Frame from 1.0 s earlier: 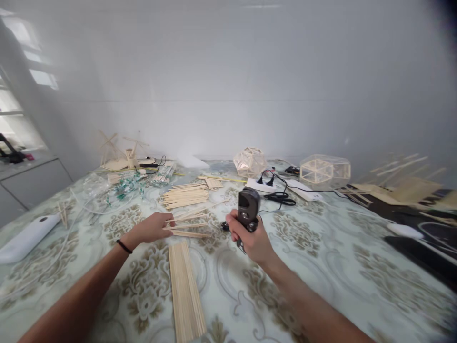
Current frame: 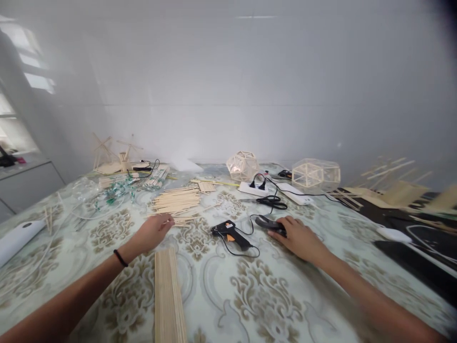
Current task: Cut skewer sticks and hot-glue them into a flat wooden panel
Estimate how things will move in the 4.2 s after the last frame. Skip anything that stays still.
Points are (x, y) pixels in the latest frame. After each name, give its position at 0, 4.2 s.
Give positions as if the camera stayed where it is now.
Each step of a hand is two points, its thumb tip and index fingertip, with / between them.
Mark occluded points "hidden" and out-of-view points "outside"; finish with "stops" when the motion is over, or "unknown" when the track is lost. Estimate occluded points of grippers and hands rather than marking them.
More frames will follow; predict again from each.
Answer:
black cutting pliers: (275, 227) (282, 236)
flat wooden skewer panel: (169, 294) (167, 274)
left hand: (171, 220)/(171, 226) (190, 220)/(181, 227)
right hand: (270, 229)/(276, 228) (132, 342)/(136, 331)

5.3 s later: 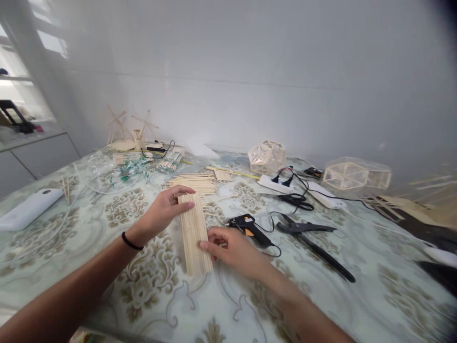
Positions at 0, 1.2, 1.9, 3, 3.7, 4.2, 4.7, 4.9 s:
flat wooden skewer panel: (194, 234) (204, 231) (206, 227) (206, 237) (204, 239) (202, 244) stops
left hand: (196, 204)/(196, 194) (176, 185)/(174, 198) (142, 170)/(141, 169) (205, 228)/(196, 239) (204, 236)/(206, 241) (204, 238)/(203, 242) (202, 237)/(198, 243) (204, 238)/(199, 243)
right hand: (199, 246)/(211, 255) (209, 236)/(214, 247) (212, 235)/(215, 244) (209, 233)/(212, 241) (207, 235)/(212, 244) (205, 238)/(210, 246) (203, 241)/(209, 249) (205, 236)/(210, 251)

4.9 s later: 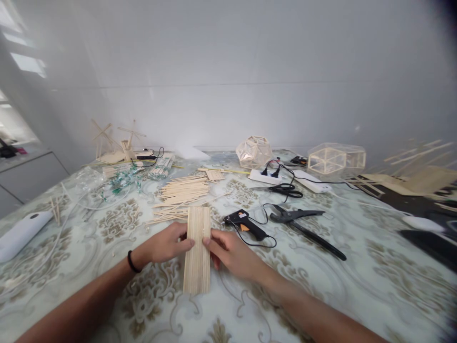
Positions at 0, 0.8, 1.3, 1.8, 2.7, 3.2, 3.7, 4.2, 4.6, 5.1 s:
flat wooden skewer panel: (198, 250) (196, 265) (206, 236) (207, 233) (212, 220) (211, 220) (205, 223) (200, 224) (192, 228) (166, 212)
left hand: (199, 241)/(196, 246) (200, 235)/(198, 241) (200, 234)/(190, 247) (188, 217)/(187, 228) (200, 238)/(191, 245) (200, 244)/(194, 248) unknown
right hand: (200, 238)/(208, 253) (198, 244)/(213, 268) (211, 223)/(216, 239) (211, 221)/(218, 237) (219, 215)/(219, 215) (210, 223)/(209, 236) (204, 236)/(212, 252) (203, 243)/(211, 254) (202, 242)/(207, 247) (207, 320)/(191, 283)

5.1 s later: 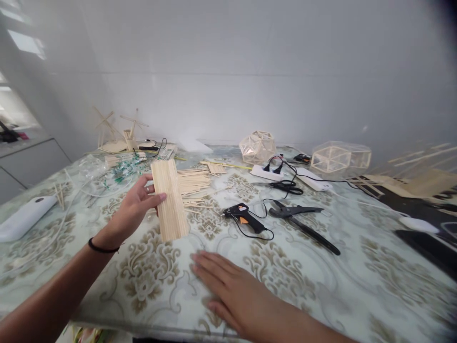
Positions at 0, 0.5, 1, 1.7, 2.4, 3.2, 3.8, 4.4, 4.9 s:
flat wooden skewer panel: (169, 200) (181, 259) (184, 269) (172, 276) stops
left hand: (167, 194)/(162, 182) (181, 248)/(171, 207) (193, 242)/(199, 231) (192, 234)/(196, 234) (190, 227)/(195, 231) (202, 247)/(201, 250) (199, 242)/(200, 248) (198, 242)/(200, 246) (160, 191)/(163, 188)
right hand: (204, 301)/(190, 267) (204, 251)/(202, 252) (201, 242)/(198, 246) (205, 249)/(201, 253) (207, 241)/(202, 247) (206, 249)/(205, 253) (206, 246)/(205, 248) (207, 245)/(203, 247) (205, 247)/(206, 254)

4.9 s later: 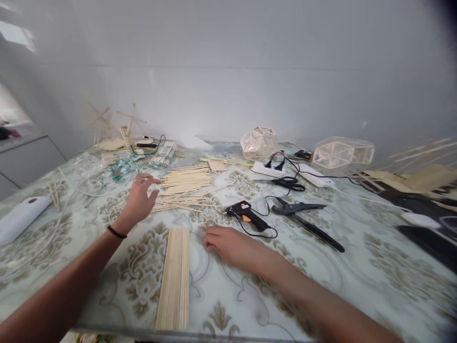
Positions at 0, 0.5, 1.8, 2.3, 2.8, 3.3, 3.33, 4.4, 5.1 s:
left hand: (159, 190)/(163, 186) (182, 210)/(185, 210) (194, 221)/(196, 225) (206, 245)/(205, 248) (204, 244)/(203, 247) (205, 245)/(205, 248) (205, 244)/(205, 247) (208, 241)/(203, 247) (212, 245)/(210, 252)
right hand: (207, 247)/(208, 254) (216, 248)/(206, 253) (208, 245)/(208, 255) (209, 247)/(207, 247) (211, 246)/(205, 243) (221, 235)/(222, 240) (221, 234)/(222, 238) (218, 232)/(215, 230) (220, 231)/(216, 227)

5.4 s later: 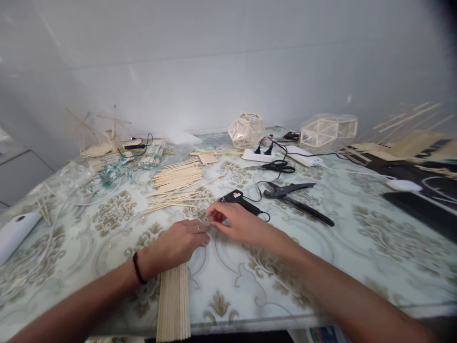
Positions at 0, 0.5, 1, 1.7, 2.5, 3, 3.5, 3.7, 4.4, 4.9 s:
left hand: (204, 238)/(205, 249) (204, 239)/(203, 244) (203, 244)/(201, 248) (198, 241)/(203, 244) (201, 234)/(202, 237) (197, 233)/(201, 237) (200, 234)/(202, 238) (199, 233)/(198, 240) (200, 231)/(199, 237) (201, 236)/(200, 236)
right hand: (212, 223)/(208, 220) (213, 223)/(208, 219) (211, 224)/(208, 221) (211, 224)/(208, 221) (212, 226)/(209, 231) (211, 230)/(208, 236) (211, 229)/(208, 234) (213, 228)/(208, 233) (212, 229)/(207, 233) (211, 233)/(208, 237)

